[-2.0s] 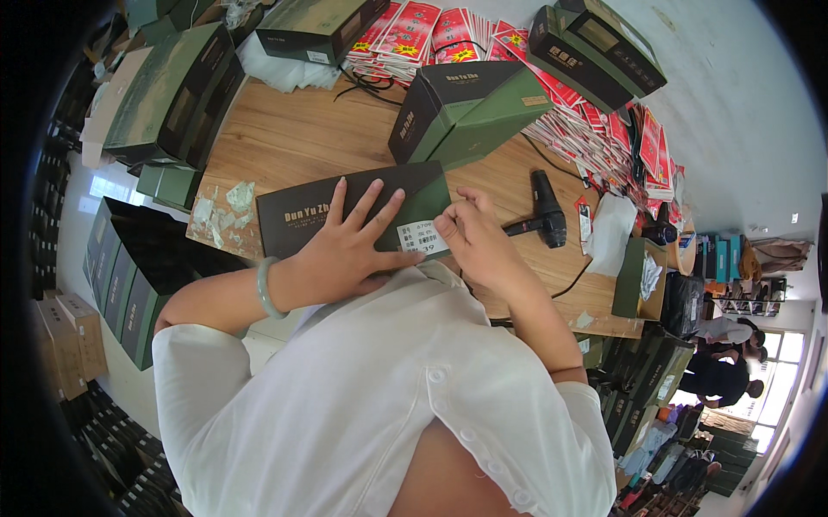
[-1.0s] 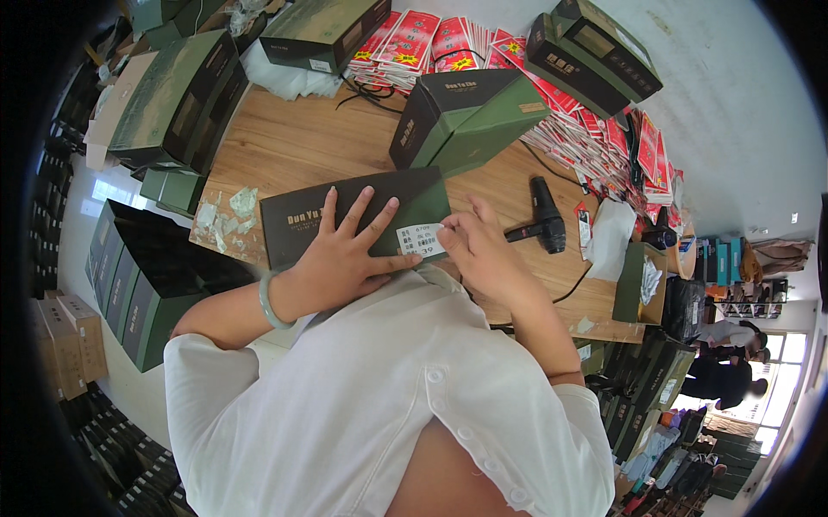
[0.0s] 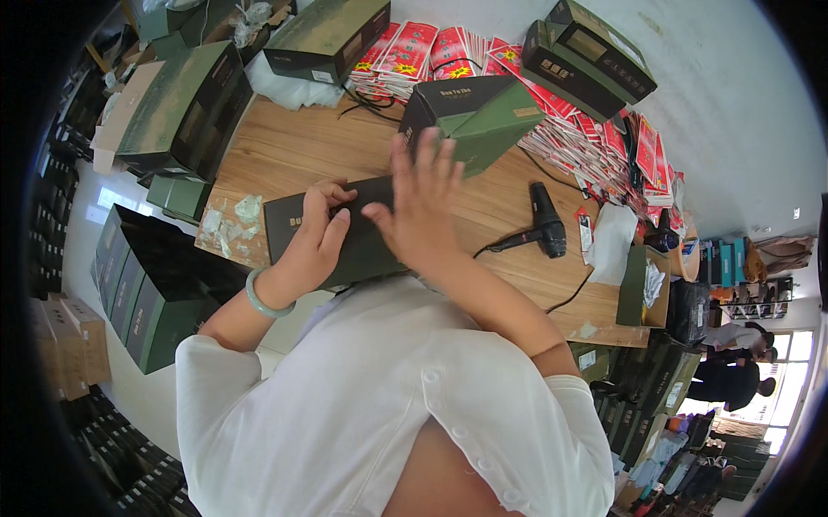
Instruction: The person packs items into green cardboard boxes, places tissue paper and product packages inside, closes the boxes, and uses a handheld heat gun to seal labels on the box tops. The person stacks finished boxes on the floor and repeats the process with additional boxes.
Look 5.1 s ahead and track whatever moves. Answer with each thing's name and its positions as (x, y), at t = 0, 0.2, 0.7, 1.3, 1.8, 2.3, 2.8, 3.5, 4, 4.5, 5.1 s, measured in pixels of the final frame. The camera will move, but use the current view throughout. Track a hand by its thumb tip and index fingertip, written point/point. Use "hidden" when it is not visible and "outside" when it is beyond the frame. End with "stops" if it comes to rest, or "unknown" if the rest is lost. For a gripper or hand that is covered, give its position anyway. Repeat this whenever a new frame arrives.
green shoebox with white label: (360, 233) (355, 232) (342, 253) (369, 347) (375, 391) (286, 489) outside (149, 509) (151, 488) (153, 481) (148, 502)
left hand: (342, 215)/(348, 198) (338, 213)/(342, 194) (309, 201)/(313, 182) (312, 303)/(329, 285) (350, 343)/(354, 335) (279, 436)/(286, 419) (245, 513)/(254, 491) (177, 493)/(179, 477) (173, 483)/(170, 469) (169, 480)/(164, 467) (160, 498)/(163, 486)
right hand: (363, 210)/(399, 144) (357, 210)/(388, 147) (495, 158)/(503, 138) (496, 248)/(444, 253) (353, 352)/(351, 352) (251, 415)/(265, 405) (195, 483)/(210, 481) (134, 445)/(147, 446) (127, 450)/(137, 447) (133, 449)/(140, 444) (126, 466)/(132, 462)

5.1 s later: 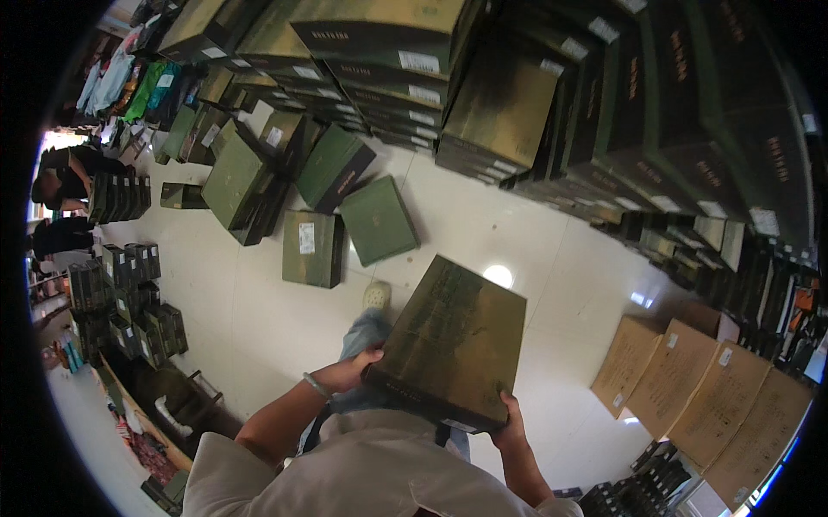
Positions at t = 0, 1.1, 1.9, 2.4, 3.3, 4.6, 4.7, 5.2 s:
green shoebox with white label: (453, 343) outside (101, 120) hidden hidden hidden hidden hidden
green and black shoebox: (184, 493) (184, 493) (184, 493) (184, 493) (176, 492) (135, 381) (137, 366) (158, 216)
left hand: (385, 350)/(397, 343) (322, 374)/(329, 364) (318, 460)/(322, 452) (288, 450)/(290, 447) (178, 488)/(187, 505) (134, 420)/(139, 412) (134, 406)/(139, 399) (181, 424)/(186, 421)
right hand: (507, 393)/(486, 383) outside (203, 339)/(196, 328) (184, 379)/(186, 371) (173, 392)/(174, 385) (140, 393)/(144, 383) (144, 381)/(148, 374) (161, 258)/(186, 255)

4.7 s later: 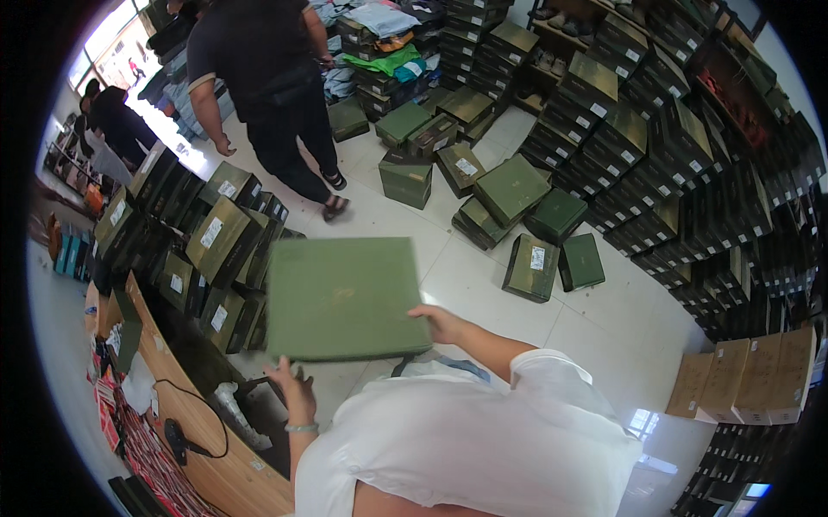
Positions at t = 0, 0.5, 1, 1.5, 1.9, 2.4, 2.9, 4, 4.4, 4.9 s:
green and black shoebox: (347, 297) (525, 163) hidden hidden hidden hidden hidden hidden hidden hidden
green shoebox with hinged lid: (515, 501) (515, 501) (515, 501) (515, 501) (522, 496) (513, 487) outside outside outside (310, 516)
black heat gun: (177, 441) (177, 441) (177, 441) (177, 441) (177, 441) (177, 441) (177, 441) (177, 441) (171, 438) (161, 428)
left hand: (280, 360)/(273, 357) (330, 422)/(329, 420) (418, 464)/(421, 464) (464, 457)/(462, 456) (478, 514)/outside (489, 487)/(488, 516) outside outside outside outside
right hand: (410, 311)/(397, 310) (530, 192)/(523, 208) (343, 398)/(342, 398) unknown

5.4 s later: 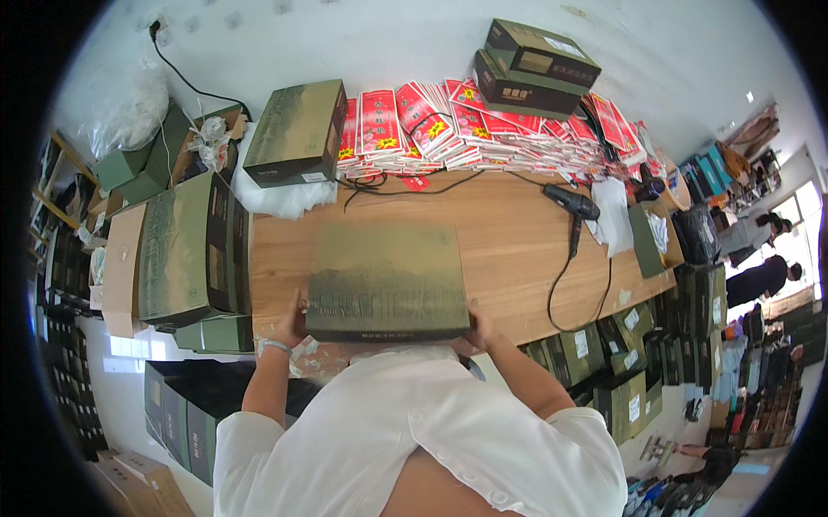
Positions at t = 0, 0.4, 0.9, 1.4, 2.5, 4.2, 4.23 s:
green shoebox with hinged lid: (387, 282) (362, 283) (363, 236) (326, 257) hidden (322, 258) (322, 258)
worn green shoebox with shipping label: (705, 297) (705, 297) (705, 297) (705, 297) (705, 300) (667, 278) (662, 274)
left hand: (295, 294)/(314, 297) (310, 319)/(306, 308) (303, 321)/(300, 313) (285, 342)/(274, 327) (538, 319)/(536, 295) (538, 313)/(533, 298) (541, 305)/(534, 290)
right hand: (467, 296)/(445, 303) (469, 268)/(443, 271) (379, 234)/(395, 210) (359, 262)/(364, 243) (699, 342)/(691, 345) (660, 331)/(655, 324) (655, 330)/(649, 324)

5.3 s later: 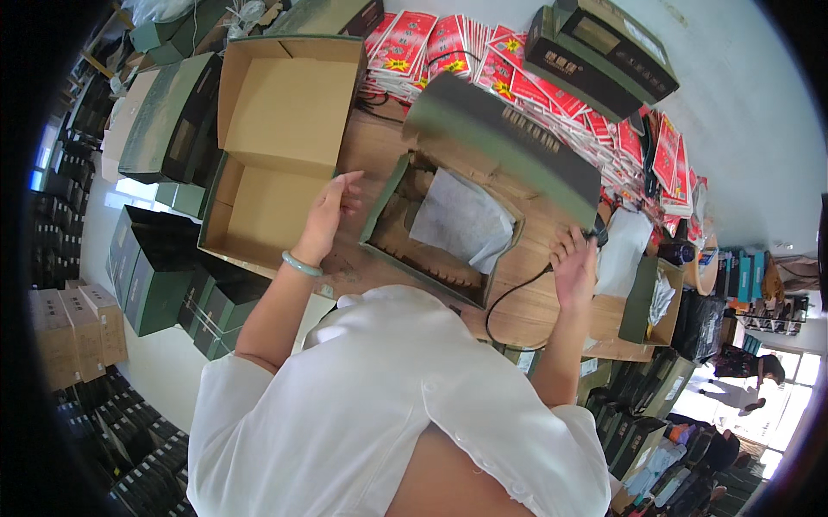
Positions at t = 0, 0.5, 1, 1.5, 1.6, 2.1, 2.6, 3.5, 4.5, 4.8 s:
worn green shoebox with shipping label: (472, 200) (463, 198) (454, 201) (449, 215) (442, 224) (317, 181) stops
white tissue paper sheet: (462, 220) (462, 214) (531, 199) (561, 153) (582, 149) (637, 509) (369, 285) (262, 129) (274, 129) (294, 126)
left hand: (343, 178)/(363, 179) (374, 248)/(350, 232) (381, 239)/(361, 234) (393, 249)/(369, 228) (397, 235)/(374, 198) (514, 272)/(584, 196) (250, 233)/(260, 235) (213, 216)/(216, 231) (236, 221)/(232, 224) (248, 219)/(241, 219)
right hand: (595, 243)/(571, 224) (441, 241)/(452, 235) (564, 136)/(565, 135) unknown

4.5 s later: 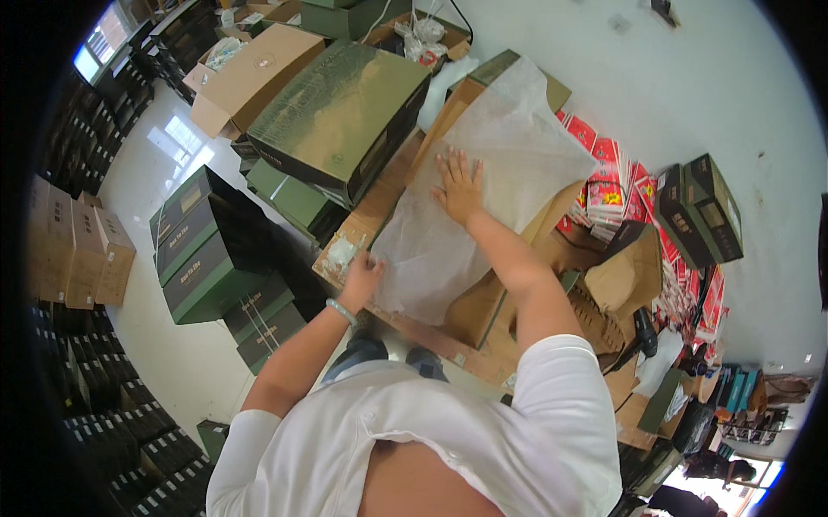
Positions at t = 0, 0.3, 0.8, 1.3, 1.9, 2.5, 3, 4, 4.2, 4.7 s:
white tissue paper sheet: (472, 194) (484, 197) (478, 202) (472, 215) (465, 241) (461, 239) (446, 251) (452, 247) (452, 252) (459, 253)
left hand: (382, 263)/(371, 262) (390, 263)/(378, 258) (373, 275)/(374, 250) (378, 296)/(406, 254) (400, 341)/(392, 325) (396, 331)/(393, 313) (391, 333)/(388, 315) (393, 291)/(398, 279) (398, 277)/(415, 245) (383, 277)/(394, 244)
right hand: (433, 192)/(439, 161) (425, 267)/(430, 237) (414, 261)/(418, 231) (448, 323)/(453, 284) (423, 319)/(439, 303) (470, 236)/(486, 215) unknown

